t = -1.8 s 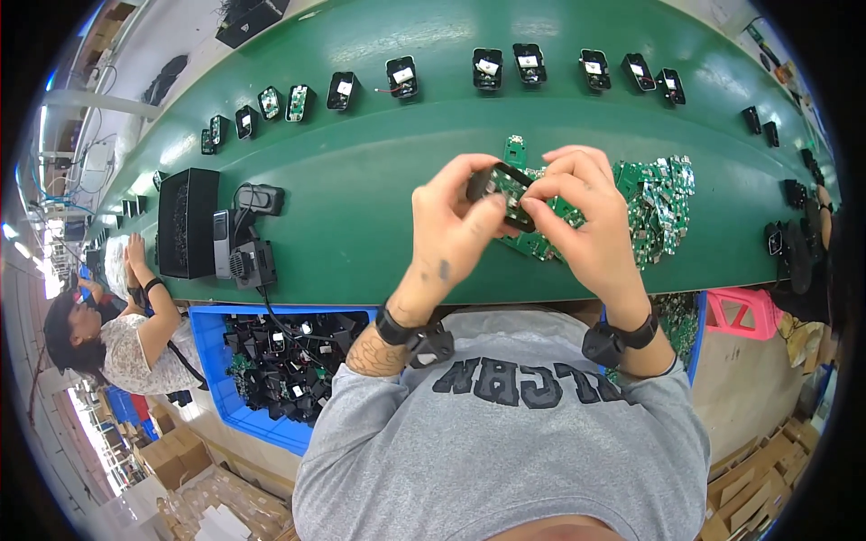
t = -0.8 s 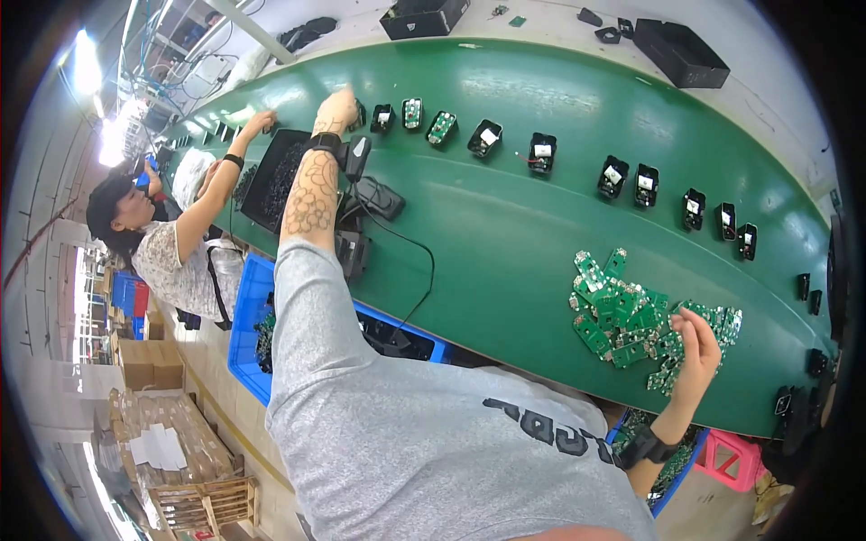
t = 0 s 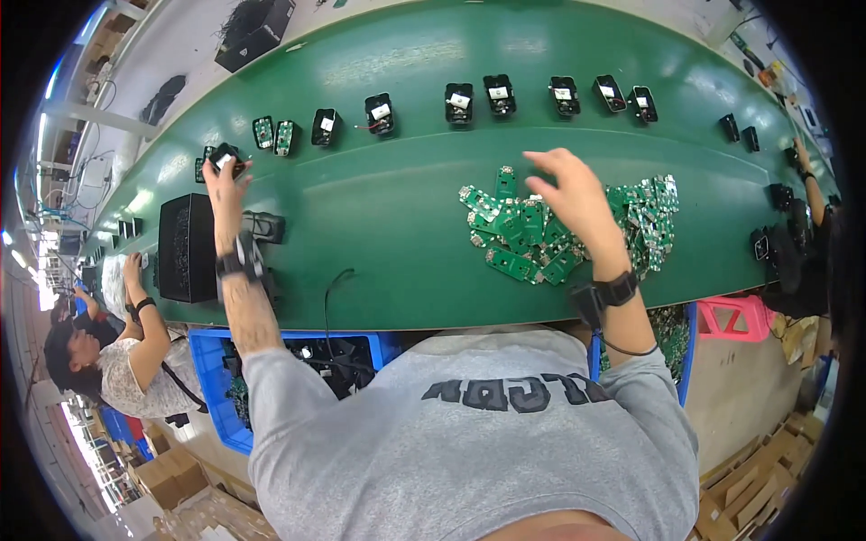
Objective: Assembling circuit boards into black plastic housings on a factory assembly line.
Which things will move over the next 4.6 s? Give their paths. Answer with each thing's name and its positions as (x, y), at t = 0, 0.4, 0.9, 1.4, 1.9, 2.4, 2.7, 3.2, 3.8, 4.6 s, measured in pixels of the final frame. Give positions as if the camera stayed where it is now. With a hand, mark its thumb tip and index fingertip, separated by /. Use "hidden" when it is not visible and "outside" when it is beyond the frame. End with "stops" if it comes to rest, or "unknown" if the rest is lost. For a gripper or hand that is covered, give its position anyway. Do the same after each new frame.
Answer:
black plastic housing: (226, 161) (420, 227) (457, 232) (482, 243) (496, 249) (516, 246) (524, 240) (530, 238) (534, 238) (529, 231)
green circuit board: hidden hidden (560, 210) (538, 276) (526, 279) (521, 247) (525, 238) (535, 235) (540, 236) (546, 233)
left hand: (214, 189)/(205, 181) (411, 239)/(401, 190) (445, 236)/(436, 189) (460, 234)/(480, 195) (477, 238)/(492, 197) (528, 268)/(500, 190) (534, 268)/(501, 187) (538, 266)/(512, 185) (543, 264)/(520, 186) (535, 280)/(520, 187)
right hand: (520, 181)/(515, 161) (484, 200)/(485, 183) (567, 219)/(564, 215) (549, 254)/(553, 266) (541, 260)/(553, 269) (533, 236)/(552, 237) (515, 248)/(504, 203) (524, 232)/(511, 197) (527, 238)/(512, 195) (560, 210)/(561, 197)

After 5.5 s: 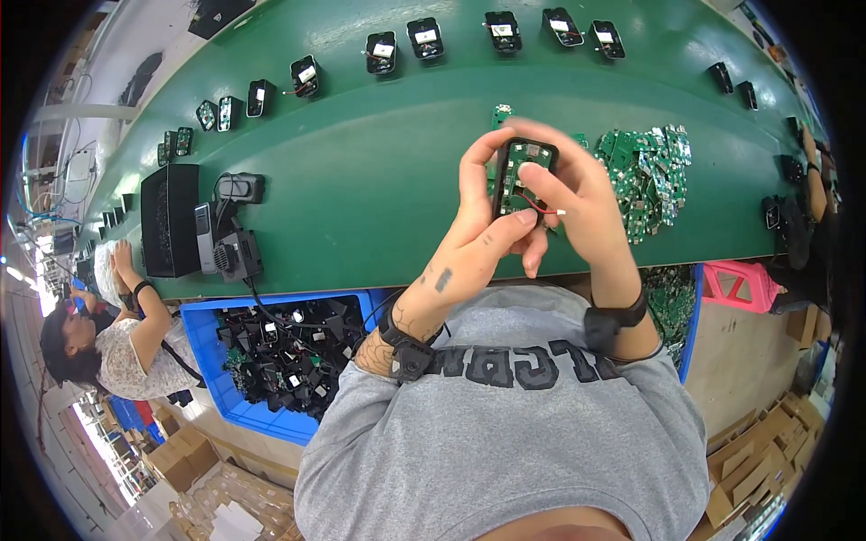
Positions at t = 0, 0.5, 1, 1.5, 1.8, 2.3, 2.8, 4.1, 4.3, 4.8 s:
black plastic housing: (524, 180) (529, 187) (503, 156) (522, 174) (516, 172) (509, 174) (510, 168) (507, 147) (488, 119) (297, 31)
green circuit board: (525, 179) (529, 182) (506, 154) (529, 169) (533, 165) (530, 168) hidden hidden hidden hidden
left hand: (529, 215)/(499, 130) (529, 212)/(514, 137) (536, 188)/(487, 124) (514, 180)/(507, 140) (516, 181)/(508, 134) (518, 185)/(509, 139) (524, 178)/(511, 135) (505, 160)/(499, 108) (483, 137)/(471, 79) (307, 40)/(286, 24)
right hand: (528, 165)/(528, 121) (530, 173)/(516, 132) (534, 179)/(524, 154) (562, 183)/(556, 185) (553, 190)/(553, 184) (553, 192)/(548, 189) (544, 175)/(540, 168) (526, 155)/(530, 144) (516, 142)/(508, 126) (493, 164)/(471, 142)

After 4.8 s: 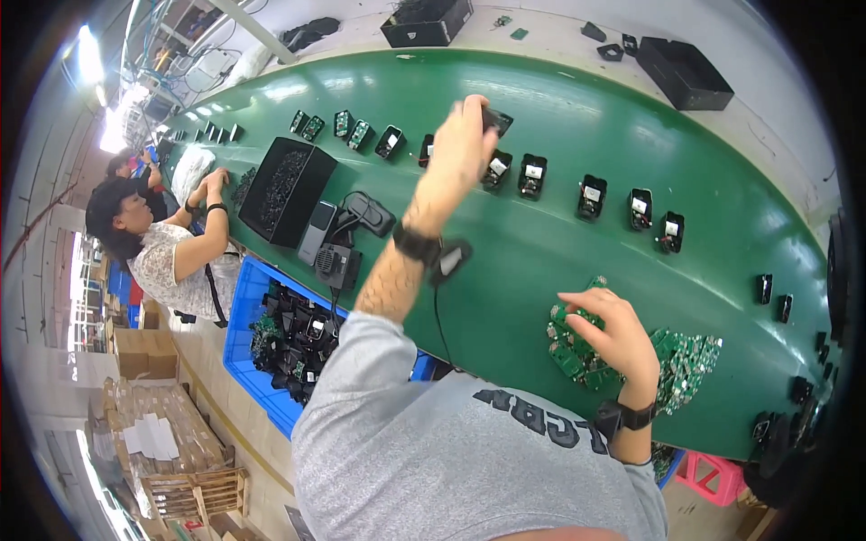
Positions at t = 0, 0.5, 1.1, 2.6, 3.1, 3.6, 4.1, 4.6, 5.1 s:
black plastic housing: (492, 123) (457, 138) stops
black plastic housing: (390, 142) (390, 142) (386, 141) (601, 262) (610, 267) (626, 275) (641, 281) (652, 293) (654, 300)
green circuit board: hidden hidden hidden (648, 259) (618, 261) (630, 275) (644, 279) (653, 293) (656, 298)
left hand: (497, 137)/(488, 112) (461, 108)/(471, 110) (392, 151)/(383, 130) (601, 262)/(609, 223) (609, 270)/(616, 226) (635, 294)/(635, 231) (642, 297)/(648, 236) (648, 306)/(659, 259) (652, 308)/(666, 270)
right hand: (579, 321)/(573, 297) (576, 314)/(581, 289) (600, 308)/(606, 283) (650, 285)/(660, 265) (620, 297)/(629, 281) (653, 299)/(663, 270) (652, 284)/(658, 259) (659, 291)/(667, 254) (656, 299)/(660, 263)

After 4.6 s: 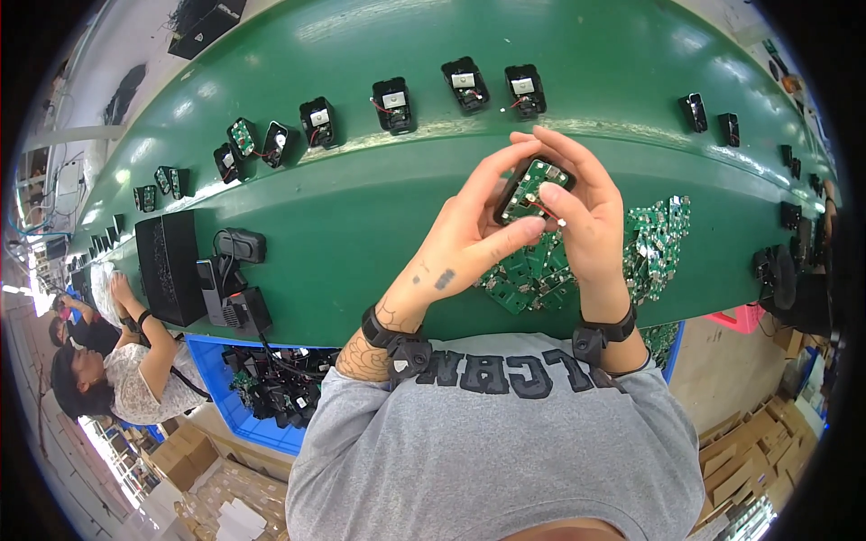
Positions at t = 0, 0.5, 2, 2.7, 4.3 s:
black plastic housing: (534, 193) (545, 201) (540, 197) (550, 170) (604, 110)
green circuit board: (534, 193) (546, 198) (549, 197) (548, 169) (604, 109)
left hand: (533, 215)/(525, 144) (540, 215)/(543, 153) (536, 211)/(537, 164) (530, 174)/(533, 150) (261, 94)/(248, 85)
right hand: (542, 188)/(533, 132) (544, 198)/(531, 148) (563, 212)/(567, 208) (569, 191)/(566, 176) (591, 122)/(608, 90)

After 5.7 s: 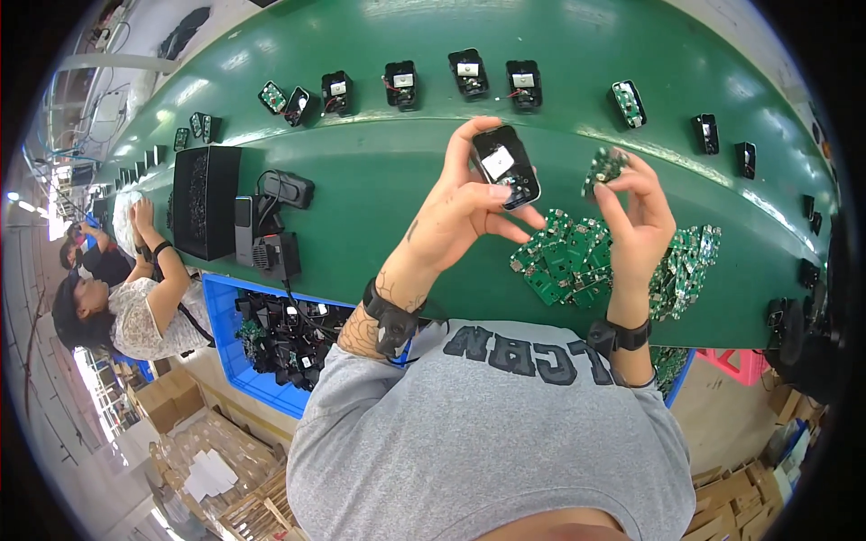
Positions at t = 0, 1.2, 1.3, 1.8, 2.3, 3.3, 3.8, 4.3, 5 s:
black plastic housing: (505, 166) (533, 164) (532, 161) (545, 162) (585, 191) (614, 189) (611, 195) (617, 198) (616, 201)
green circuit board: (604, 170) (594, 197) (584, 203) (570, 196) (575, 189) (591, 190) (599, 190) (616, 196) (622, 201)
left hand: (501, 192)/(499, 120) (549, 192)/(524, 117) (548, 189)/(521, 114) (562, 197)/(538, 118) (592, 235)/(577, 140) (605, 203)/(608, 144) (597, 210)/(594, 151) (605, 208)/(598, 162) (606, 215)/(602, 170)
right hand: (600, 195)/(608, 183) (609, 205)/(599, 187) (599, 213)/(592, 202) (589, 206)/(584, 197) (597, 208)/(604, 216) (614, 211)/(622, 191) (627, 211)/(621, 201) (634, 217)/(637, 214) (634, 224)/(632, 220)

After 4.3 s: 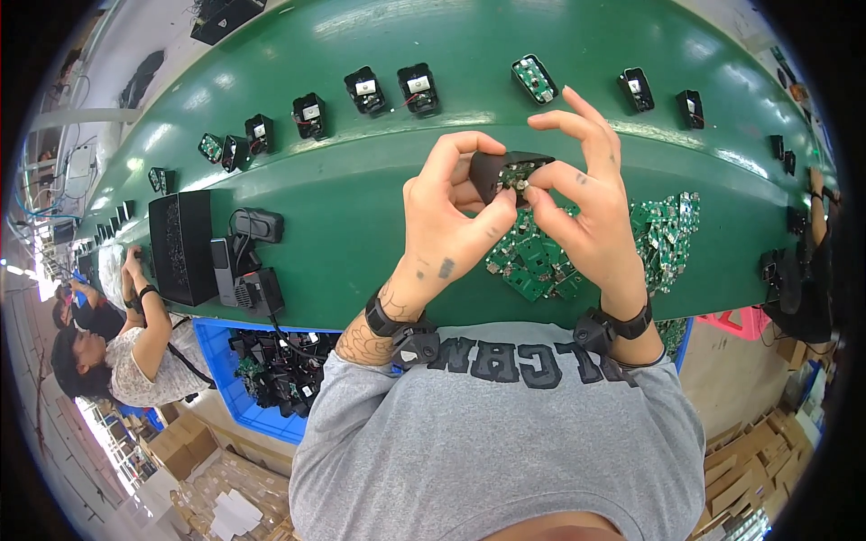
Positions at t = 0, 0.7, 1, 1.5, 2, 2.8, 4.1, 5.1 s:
black plastic housing: (507, 179) (512, 181) (515, 179) (520, 190) (532, 214) (536, 160) (444, 51) (444, 51)
black plastic housing: (233, 153) (233, 153) (233, 153) (233, 153) (233, 153) (233, 153) (233, 153) (461, 158)
green circuit board: (517, 177) (528, 180) (525, 184) (521, 190) (534, 214) (544, 157) (444, 49) (444, 49)
green circuit board: hidden hidden hidden hidden hidden hidden (553, 213) (542, 198)
left hand: (508, 191)/(492, 148) (514, 198)/(501, 154) (529, 199)/(511, 155) (495, 177)/(508, 189) (507, 192)/(511, 212) (539, 174)/(524, 137) (187, 145)/(181, 139) (464, 153)/(455, 118)
right hand: (542, 194)/(544, 190) (546, 201)/(542, 197) (547, 198)/(542, 190) (566, 200)/(552, 178) (563, 221)/(551, 204) (557, 169)/(558, 159) (578, 203)/(584, 195) (567, 162)/(559, 153)

